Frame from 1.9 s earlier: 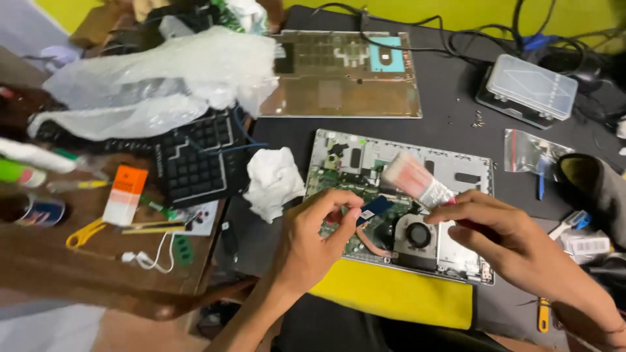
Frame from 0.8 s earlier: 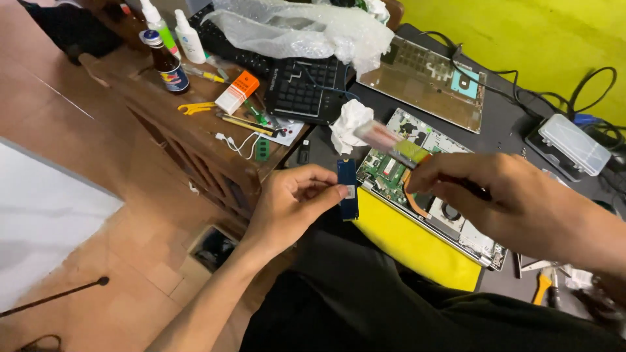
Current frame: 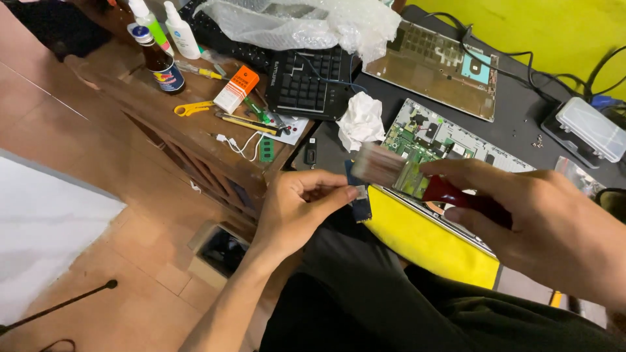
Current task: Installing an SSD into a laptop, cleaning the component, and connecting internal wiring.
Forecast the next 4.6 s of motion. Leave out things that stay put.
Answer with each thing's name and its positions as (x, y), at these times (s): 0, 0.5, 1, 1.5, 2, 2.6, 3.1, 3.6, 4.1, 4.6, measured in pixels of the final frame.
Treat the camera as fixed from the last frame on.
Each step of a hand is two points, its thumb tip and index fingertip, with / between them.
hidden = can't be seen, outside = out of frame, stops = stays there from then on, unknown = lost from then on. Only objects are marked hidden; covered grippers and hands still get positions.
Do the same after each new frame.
blue M.2 SSD with white label: (358, 191) (356, 188) (365, 180) (360, 178) (362, 175) (371, 186) (373, 192) (367, 181) (361, 196) (361, 193)
red-handled paintbrush: (430, 187) (428, 182) (427, 170) (424, 171) (425, 220) (433, 208) (445, 179) (432, 214) (442, 205) (448, 192)
left hand: (356, 192)/(357, 186) (354, 188)/(354, 185) (357, 189)/(361, 173) (356, 185)/(347, 159) (359, 187)/(353, 167) (364, 198)/(360, 174) (368, 199)/(364, 177) (362, 195)/(355, 176) (357, 205)/(359, 192) (346, 184)/(351, 182)
right hand: (454, 214)/(430, 167) (452, 207)/(426, 163) (446, 189)/(421, 161) (439, 192)/(419, 161) (449, 232)/(415, 202) (460, 225)/(434, 188) (467, 205)/(456, 155) (468, 226)/(433, 193) (463, 227)/(439, 186) (471, 207)/(448, 186)

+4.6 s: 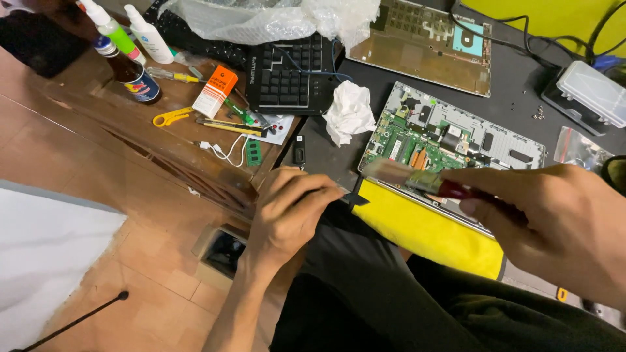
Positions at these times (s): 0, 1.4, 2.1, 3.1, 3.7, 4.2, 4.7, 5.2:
blue M.2 SSD with white label: (350, 198) (363, 226) (361, 229) (359, 239) (366, 186) (406, 188) (437, 203) (453, 200)
red-handled paintbrush: (445, 187) (432, 221) (440, 243) (437, 221) (448, 218) (494, 181) (525, 200) (524, 228)
left hand: (333, 189)/(338, 187) (355, 222)/(357, 216) (355, 244)/(347, 223) (346, 236)/(347, 223) (360, 193)/(358, 192) (402, 191)/(400, 193) (432, 204)/(430, 207) (446, 205)/(445, 207)
right hand: (471, 202)/(445, 179) (454, 240)/(422, 205) (461, 255)/(413, 225) (458, 232)/(422, 214) (473, 231)/(442, 203) (514, 194)/(493, 172) (532, 215)/(521, 200) (535, 247)/(518, 227)

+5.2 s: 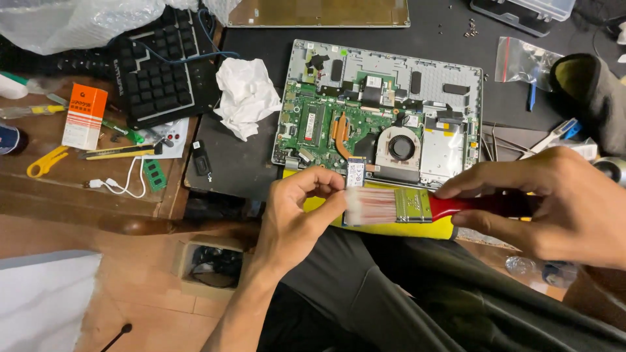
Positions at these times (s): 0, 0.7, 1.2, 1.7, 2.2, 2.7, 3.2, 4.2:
blue M.2 SSD with white label: (354, 189) (354, 190) (357, 190) (355, 194) (441, 111) (438, 103) (403, 109) (395, 125)
red-handled paintbrush: (436, 205) (436, 216) (435, 224) (476, 136) (527, 115) (512, 130) (506, 131) (506, 131)
left hand: (345, 197)/(347, 199) (348, 197)/(346, 198) (351, 199)/(351, 196) (350, 195)/(349, 199) (438, 110)/(432, 116) (438, 101)/(438, 103) (407, 96)/(413, 94) (361, 93)/(364, 82)
right hand: (456, 223)/(437, 199) (455, 235)/(437, 210) (455, 241)/(433, 218) (479, 161)/(486, 130) (530, 124)/(534, 108) (510, 128)/(522, 118) (427, 111)/(441, 86) (419, 119)/(434, 102)

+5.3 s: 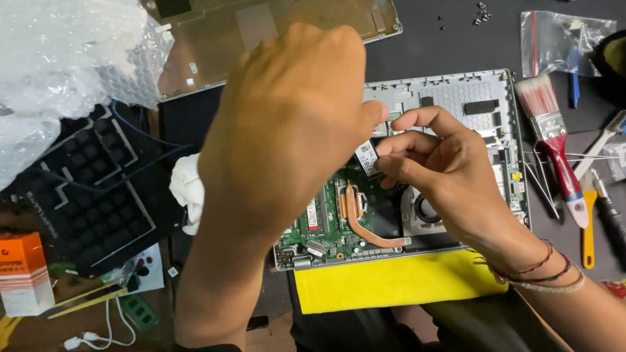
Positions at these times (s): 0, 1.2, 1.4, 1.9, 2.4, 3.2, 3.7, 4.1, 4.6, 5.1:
blue M.2 SSD with white label: (364, 149) (347, 165) (342, 165) (379, 152) (410, 141) (396, 151) (300, 86) (284, 131) stops
left hand: (369, 104)/(330, 101) (333, 112)/(337, 94) (308, 104)/(303, 98) (290, 130)/(305, 99) (319, 147)/(326, 115) (285, 92)/(301, 76) (239, 96)/(243, 73) (256, 91)/(263, 75) (264, 87)/(268, 76) (259, 84)/(270, 75)
right hand: (383, 162)/(394, 132) (353, 166)/(355, 115) (347, 173)/(345, 129) (381, 159)/(399, 123) (409, 148)/(448, 122) (396, 161)/(425, 125) (305, 98)/(309, 48) (290, 133)/(284, 104) (293, 136)/(288, 105) (293, 135)/(288, 108)

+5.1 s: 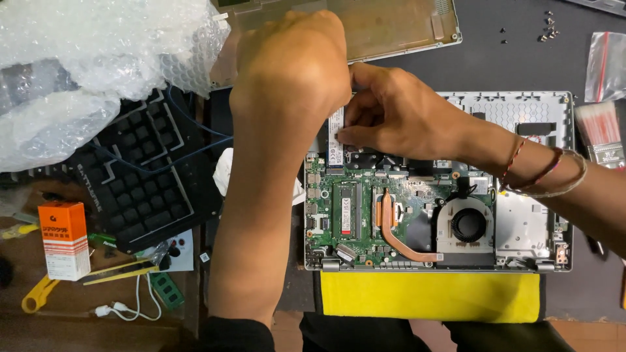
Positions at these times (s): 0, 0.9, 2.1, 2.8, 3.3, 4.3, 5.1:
left hand: (315, 86)/(326, 78) (325, 95)/(321, 90) (328, 96)/(319, 88) (324, 96)/(323, 91) (324, 109)/(319, 99) (316, 114)/(317, 104) (338, 123)/(322, 93)
right hand: (343, 141)/(341, 112) (383, 103)/(353, 83) (373, 112)/(356, 96) (349, 131)/(357, 103) (350, 131)/(354, 103) (349, 132)/(353, 113) (374, 117)/(359, 107)

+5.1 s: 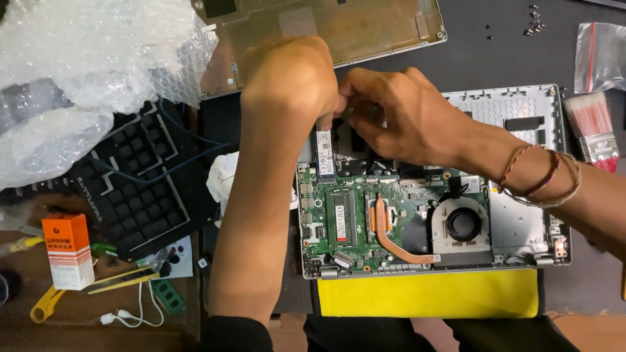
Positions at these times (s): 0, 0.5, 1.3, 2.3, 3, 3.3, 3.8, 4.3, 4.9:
left hand: (326, 125)/(310, 97) (324, 127)/(310, 106) (321, 128)/(308, 94) (333, 132)/(309, 101) (320, 126)/(312, 100) (312, 117)/(319, 101) (310, 120)/(306, 98) (289, 122)/(289, 108) (305, 126)/(290, 99)
right hand: (359, 118)/(344, 109) (361, 128)/(346, 111) (359, 144)/(341, 131) (362, 161)/(332, 149) (370, 162)/(335, 142) (368, 178)/(343, 160) (369, 166)/(344, 151) (371, 164)/(326, 139) (370, 158)/(330, 139)

